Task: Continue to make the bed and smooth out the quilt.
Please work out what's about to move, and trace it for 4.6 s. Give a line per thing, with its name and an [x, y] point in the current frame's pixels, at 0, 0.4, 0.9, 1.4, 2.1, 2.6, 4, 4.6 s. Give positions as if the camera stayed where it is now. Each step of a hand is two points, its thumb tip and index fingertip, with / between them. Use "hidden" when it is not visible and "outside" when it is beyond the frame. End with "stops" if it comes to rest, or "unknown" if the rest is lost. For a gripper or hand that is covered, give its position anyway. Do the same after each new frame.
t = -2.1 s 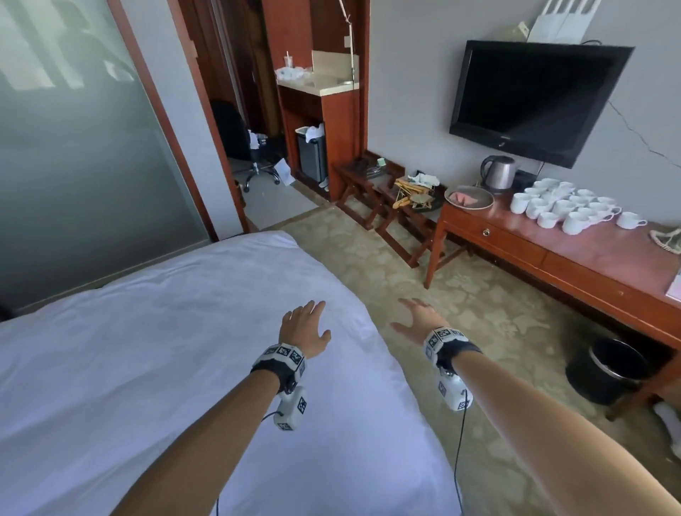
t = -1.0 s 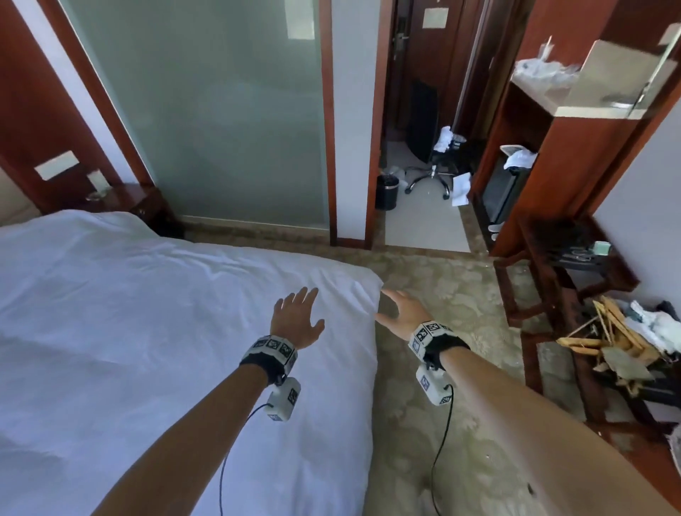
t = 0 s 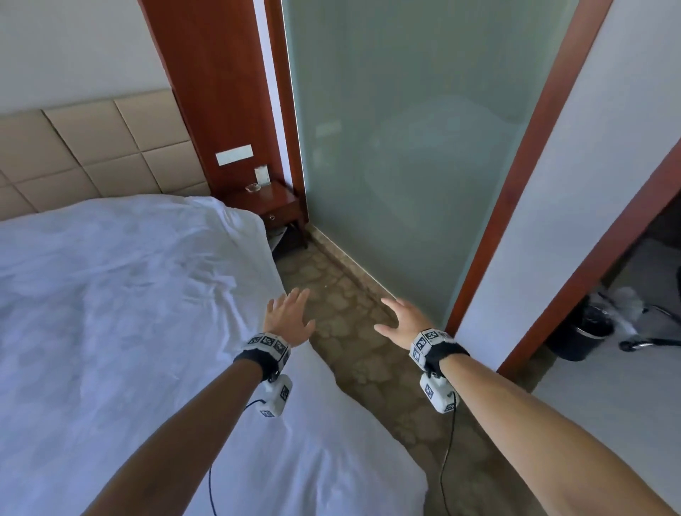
white quilt: [117, 340] [117, 340] [117, 340] [117, 340] [117, 340] [117, 340] [137, 233] [146, 226]
left hand: [315, 320]/[306, 289] [334, 261]/[320, 242] [291, 204]/[276, 192] [252, 162]/[240, 153] [201, 157]/[192, 151] [201, 187]/[188, 193] [223, 221]/[221, 216] [224, 221]/[226, 224]
right hand: [376, 326]/[384, 300] [378, 251]/[374, 235] [324, 195]/[319, 186] [281, 156]/[278, 151] [227, 156]/[227, 156] [203, 189]/[206, 189] [194, 208]/[198, 209] [188, 199]/[190, 199]

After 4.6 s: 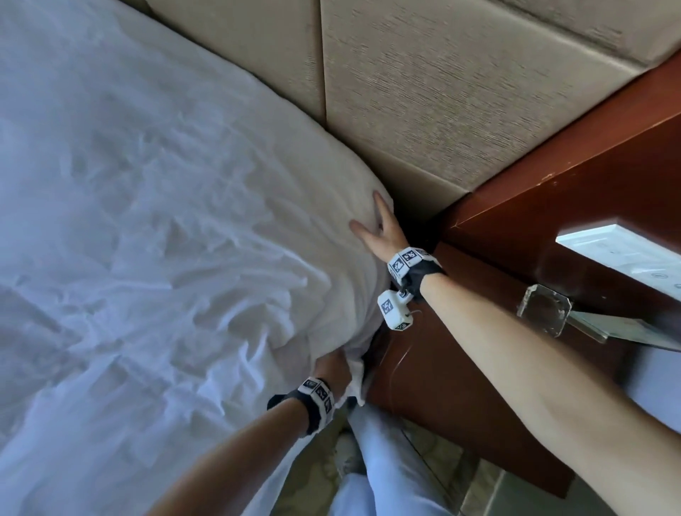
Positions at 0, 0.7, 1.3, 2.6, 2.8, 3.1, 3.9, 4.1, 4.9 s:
white quilt: [149, 255] [135, 218] [66, 274] [66, 274] [66, 274] [66, 274] outside outside outside
left hand: [344, 374]/[346, 369] [331, 265]/[350, 235] [263, 338]/[240, 286] unknown
right hand: [351, 221]/[376, 195] [406, 186]/[402, 184] [309, 250]/[317, 207] outside outside outside outside outside outside

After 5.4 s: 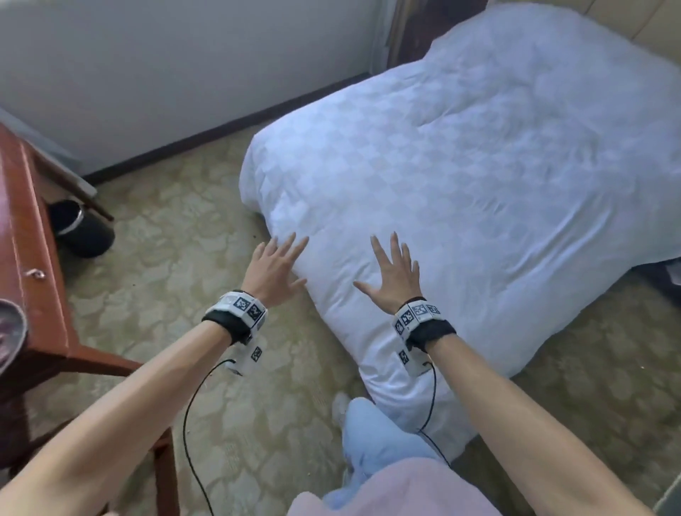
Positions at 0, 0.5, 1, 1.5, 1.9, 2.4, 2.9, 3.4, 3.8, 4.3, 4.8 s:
white quilt: [490, 181] [490, 181] [490, 181] [490, 181] [490, 181] [490, 181] [329, 125] [328, 98] [486, 253] stops
left hand: [306, 280]/[305, 237] [227, 164]/[227, 123] [197, 107]/[210, 72] [234, 54]/[252, 30] [271, 59]/[294, 49] [252, 93]/[269, 100] [273, 132]/[278, 139] [260, 103]/[259, 109] [279, 76]/[284, 84] outside outside
right hand: [356, 281]/[375, 238] [278, 166]/[302, 137] [231, 115]/[260, 98] [259, 71]/[286, 64] [280, 76]/[303, 83] [235, 102]/[248, 116] [258, 140]/[265, 140] [245, 124]/[250, 127] [254, 90]/[262, 101] [337, 10]/[350, 18] outside

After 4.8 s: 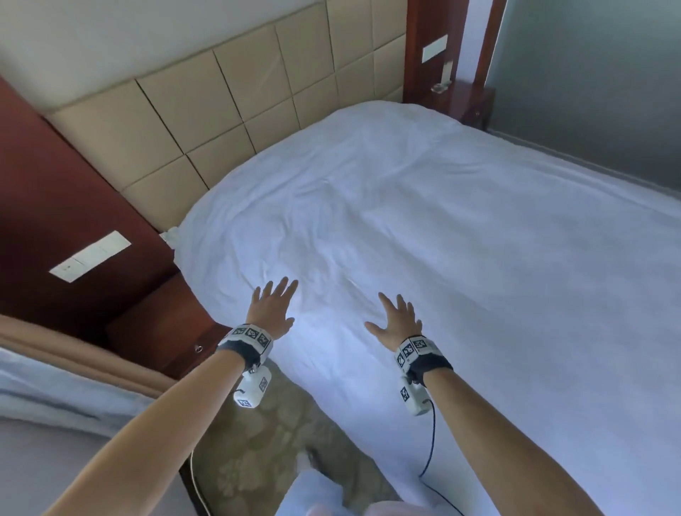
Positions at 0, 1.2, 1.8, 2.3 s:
white quilt: [468, 266] [468, 266] [301, 211] [313, 204]
left hand: [293, 317]/[293, 278] [200, 210]/[208, 193] [199, 218]/[217, 212] [202, 224]/[214, 211]
right hand: [367, 324]/[381, 296] [249, 246]/[271, 238] [246, 240]/[250, 239] [234, 239]/[249, 237]

